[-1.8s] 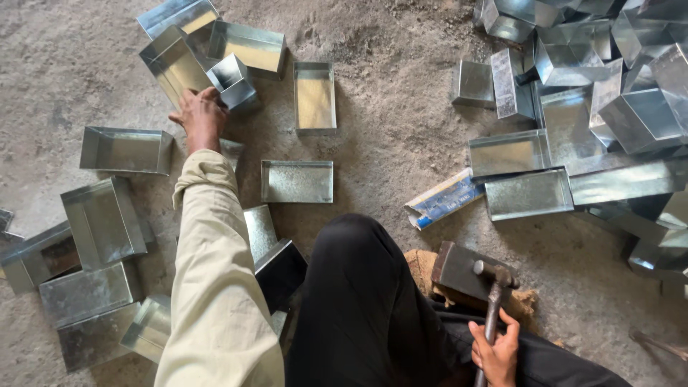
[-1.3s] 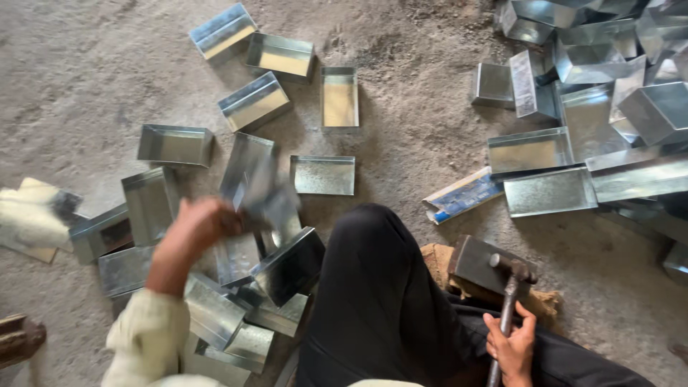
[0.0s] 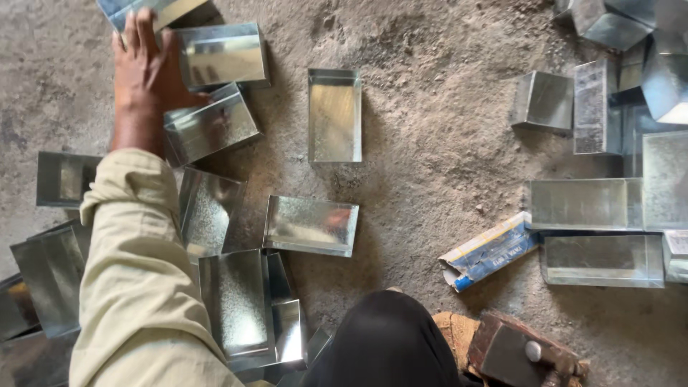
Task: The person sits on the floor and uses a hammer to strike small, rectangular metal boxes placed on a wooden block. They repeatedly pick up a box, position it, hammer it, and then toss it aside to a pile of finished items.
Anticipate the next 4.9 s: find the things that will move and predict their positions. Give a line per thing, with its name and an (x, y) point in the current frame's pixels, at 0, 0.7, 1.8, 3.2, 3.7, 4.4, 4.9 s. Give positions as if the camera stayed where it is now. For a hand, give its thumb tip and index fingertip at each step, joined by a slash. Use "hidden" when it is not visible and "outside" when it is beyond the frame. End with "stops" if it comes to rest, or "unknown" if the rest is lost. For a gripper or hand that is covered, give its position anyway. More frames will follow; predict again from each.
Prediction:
ball-peen hammer: (553, 372) (525, 355) (521, 366) outside outside outside outside
rectangular metal box: (334, 116) (334, 116) (334, 116) (519, 380) (508, 333) (504, 328) (513, 331)
rectangular metal box: (151, 10) (163, 80) hidden hidden hidden hidden hidden
rectangular metal box: (221, 57) (232, 122) hidden hidden hidden hidden hidden
rectangular metal box: (211, 124) (223, 187) hidden hidden hidden hidden hidden
left hand: (206, 101)/(172, 37) (221, 169)/(185, 100) (301, 279)/(285, 248) (489, 379)/(502, 352) (506, 368)/(498, 341) (503, 357)/(496, 334) (506, 361)/(500, 337)
right hand: (520, 363)/(546, 344) (499, 354)/(525, 337) (499, 381)/(514, 364) outside outside outside outside

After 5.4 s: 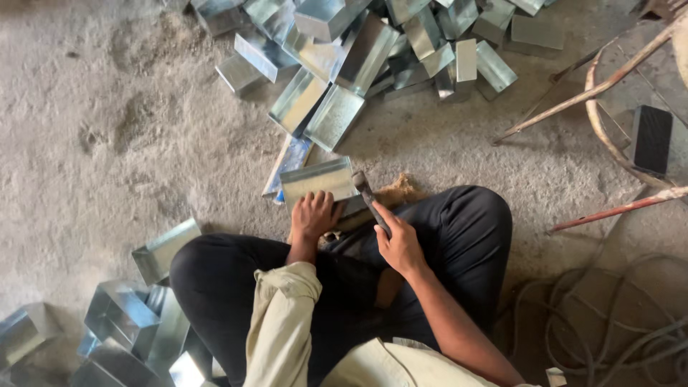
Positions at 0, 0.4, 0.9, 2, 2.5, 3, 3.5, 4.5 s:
ball-peen hammer: (373, 206) (400, 207) (396, 214) (394, 233) (358, 222) (399, 216) (387, 220) (434, 188)
rectangular metal box: (318, 183) (320, 185) (331, 196) (346, 190) (347, 181) (310, 180) (332, 207) (335, 199)
left hand: (342, 203)/(328, 197) (340, 184)/(325, 196) (334, 177)/(317, 199) (324, 184)/(335, 197) (324, 180)/(337, 195) (334, 190)/(323, 176) (334, 191)/(335, 181) (345, 190)/(344, 182)
right hand: (377, 223)/(377, 199) (394, 226)/(405, 202) (395, 234)/(402, 210) (397, 263)/(402, 230) (366, 248)/(366, 221) (399, 236)/(405, 211) (386, 237)/(390, 214) (424, 220)/(440, 195)

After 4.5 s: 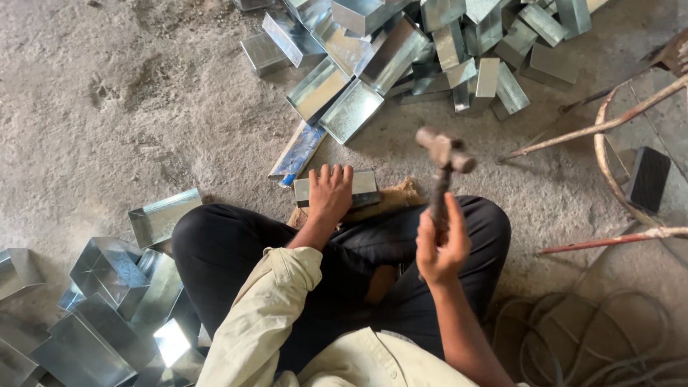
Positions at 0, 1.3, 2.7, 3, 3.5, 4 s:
ball-peen hammer: (441, 188) (361, 185) (403, 208) (486, 222) (426, 227) (412, 228)
rectangular metal box: (337, 188) (368, 170) (336, 170) (334, 189) (335, 191) (362, 175)
left hand: (345, 181)/(345, 173) (350, 185)/(344, 167) (359, 200)/(349, 182) (351, 166)/(342, 182) (353, 165)/(342, 184) (333, 173)/(342, 183)
right hand: (426, 219)/(446, 196) (370, 212)/(368, 183) (399, 226)/(409, 206) (459, 256)/(491, 236) (416, 249)/(429, 222) (400, 261)/(416, 236)

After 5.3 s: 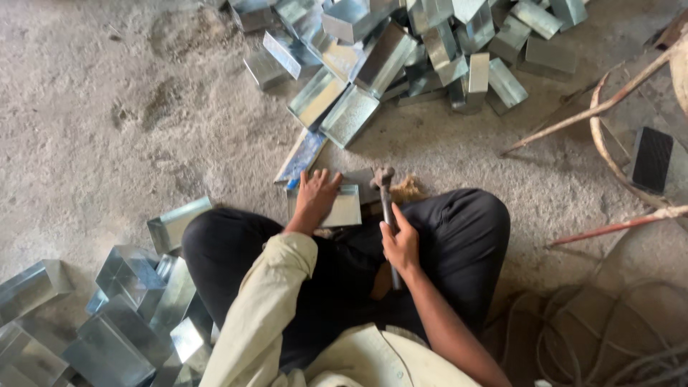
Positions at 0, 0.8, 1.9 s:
ball-peen hammer: (387, 210) (390, 209) (409, 175)
rectangular metal box: (325, 205) (326, 200) (362, 174)
left hand: (335, 190)/(339, 175) (330, 185)/(336, 175) (350, 188)/(334, 166)
right hand: (382, 224)/(392, 203) (384, 223)/(392, 202) (406, 214)/(422, 174)

